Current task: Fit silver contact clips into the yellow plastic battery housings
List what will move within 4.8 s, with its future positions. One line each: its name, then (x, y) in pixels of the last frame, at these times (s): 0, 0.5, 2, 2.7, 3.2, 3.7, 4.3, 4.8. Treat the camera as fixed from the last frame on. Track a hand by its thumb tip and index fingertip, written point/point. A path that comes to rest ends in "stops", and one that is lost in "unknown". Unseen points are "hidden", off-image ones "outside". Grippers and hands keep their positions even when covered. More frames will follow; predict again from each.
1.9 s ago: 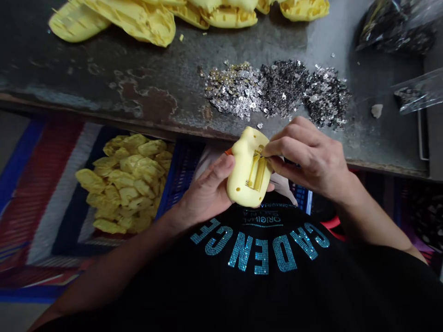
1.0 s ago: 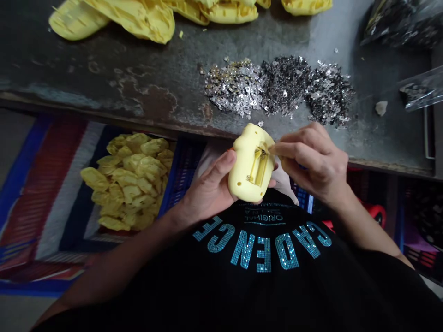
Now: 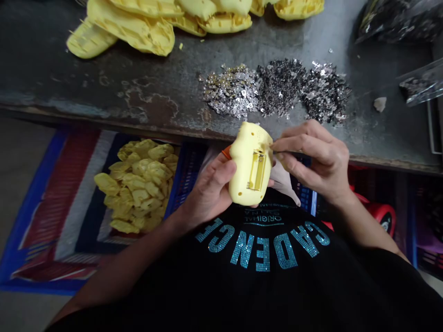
yellow plastic battery housing: (251, 164) (254, 169) (253, 163) (245, 151) (173, 149) hidden hidden hidden
yellow plastic battery housing: hidden hidden hidden outside outside outside (268, 175) (242, 165)
left hand: (236, 158)/(257, 144) (244, 167)/(249, 149) (244, 169)/(250, 144) (238, 172)/(242, 150) (186, 165)/(176, 144) (146, 161)/(122, 137) (254, 161)/(275, 165) (239, 145)/(253, 148)
right hand: (276, 159)/(269, 156) (271, 158)/(273, 161) (268, 162)/(263, 139) (249, 146)/(248, 113) (220, 66)/(210, 21) outside (283, 176)/(275, 148) (304, 124)/(306, 124)

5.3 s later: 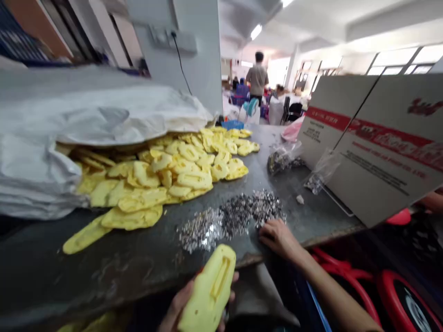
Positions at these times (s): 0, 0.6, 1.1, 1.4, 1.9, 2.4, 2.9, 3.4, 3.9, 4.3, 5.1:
yellow plastic battery housing: (209, 290) (225, 278) (226, 274) (227, 276) (229, 287) (229, 291) (227, 290) (224, 295) (220, 298) (221, 299) (227, 306)
silver contact clip: hidden (263, 235) (259, 237) (259, 240) (241, 257) (240, 256) (241, 259) (243, 265) (239, 266) (238, 266) (240, 270)
left hand: (196, 272)/(220, 260) (205, 271)/(232, 255) (211, 269)/(237, 257) (214, 270)/(237, 254) (216, 277)/(238, 255) (216, 280)/(242, 254) (214, 278)/(241, 265) (214, 280)/(246, 268) (208, 284)/(240, 278) (207, 286)/(241, 264) (219, 291)/(236, 260)
right hand: (260, 236)/(262, 236) (265, 236)/(266, 235) (260, 238)/(260, 238) (262, 239)/(260, 237) (246, 259)/(245, 258) (245, 261)/(245, 259) (249, 266)/(242, 265) (251, 271)/(241, 268) (250, 275)/(235, 268) (249, 274)/(237, 268) (247, 280)/(236, 278)

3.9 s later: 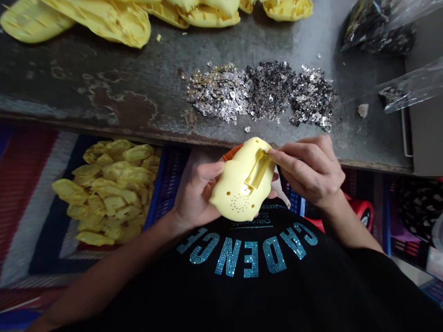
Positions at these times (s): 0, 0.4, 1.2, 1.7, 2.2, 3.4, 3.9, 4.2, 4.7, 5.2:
yellow plastic battery housing: (244, 179) (243, 180) (247, 184) (245, 182) (248, 177) (244, 166) (243, 167) (242, 168) (241, 169) (244, 169)
silver contact clip: hidden hidden hidden hidden hidden (280, 139) (273, 135) (267, 132) (271, 141) (271, 142)
left hand: (225, 157)/(268, 167) (224, 158)/(270, 153) (239, 169)/(259, 147) (232, 166)/(266, 158) (235, 170)/(250, 136) (236, 157)/(239, 136) unknown
right hand: (276, 167)/(263, 154) (275, 166)/(264, 155) (269, 170)/(257, 163) (280, 157)/(266, 159) (272, 162)/(272, 160) (287, 142)/(287, 139) (275, 137)/(275, 138) (270, 141)/(269, 136) (273, 150)/(274, 146) (275, 150)/(274, 144)

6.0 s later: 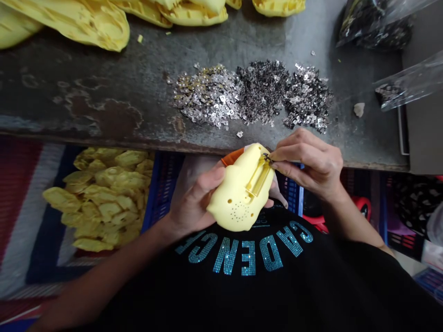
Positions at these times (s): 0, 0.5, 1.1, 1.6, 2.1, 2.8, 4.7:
yellow plastic battery housing: (242, 187) (245, 190) (244, 189) (249, 188) (249, 188) (246, 189) (178, 167)
silver contact clip: (267, 158) (269, 161) (269, 160) (269, 163) (269, 166) (266, 166) hidden
left hand: (221, 164)/(260, 160) (227, 169)/(258, 154) (230, 168)/(272, 150) (235, 176)/(252, 154) (236, 181)/(251, 145) (232, 178)/(263, 159) (197, 208)/(186, 147)
right hand: (271, 168)/(269, 161) (276, 170)/(267, 168) (280, 167)/(269, 161) (271, 174)/(259, 168) (269, 171)/(264, 152) (268, 173)/(261, 156) (233, 155)/(234, 150)

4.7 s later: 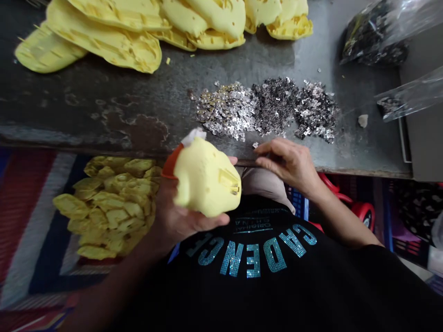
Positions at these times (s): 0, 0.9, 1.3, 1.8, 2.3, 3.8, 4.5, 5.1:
yellow plastic battery housing: (207, 178) (251, 177) (255, 185) (254, 190) (257, 191) (264, 193) (267, 199) (268, 199)
silver contact clip: (255, 146) (272, 166) (275, 172) (268, 178) (263, 180) hidden (276, 184) (274, 182)
left hand: (224, 215)/(213, 159) (243, 179)/(253, 162) (242, 186)/(260, 164) (238, 192)/(258, 173) (243, 188)/(259, 173) (263, 198)/(261, 175) (259, 190)/(276, 183) (257, 188)/(273, 179)
right hand: (251, 165)/(251, 160) (274, 170)/(275, 170) (276, 176)/(280, 180) (272, 181)/(271, 182) (269, 183)/(268, 183) (273, 184)/(277, 185) (278, 187)/(284, 185) (278, 187)/(284, 190)

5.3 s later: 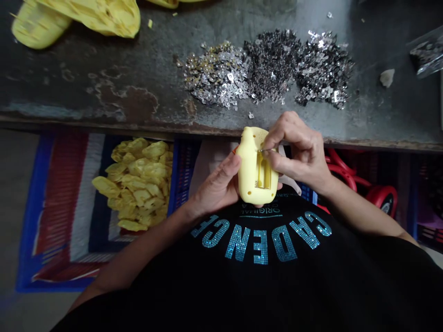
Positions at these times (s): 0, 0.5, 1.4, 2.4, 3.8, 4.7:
yellow plastic battery housing: (258, 167) (258, 165) (260, 167) (259, 166) (254, 153) (221, 135)
silver contact clip: (262, 150) (263, 151) (267, 151) (261, 153) hidden (227, 124)
left hand: (242, 151)/(265, 142) (240, 150)/(267, 148) (244, 154)/(267, 145) (244, 155)/(263, 142) (252, 158)/(247, 155) (197, 125)/(227, 117)
right hand: (265, 151)/(267, 157) (264, 153)/(268, 153) (266, 150)/(277, 157) (262, 153)/(269, 155) (260, 152)/(259, 120) (276, 117)/(269, 120)

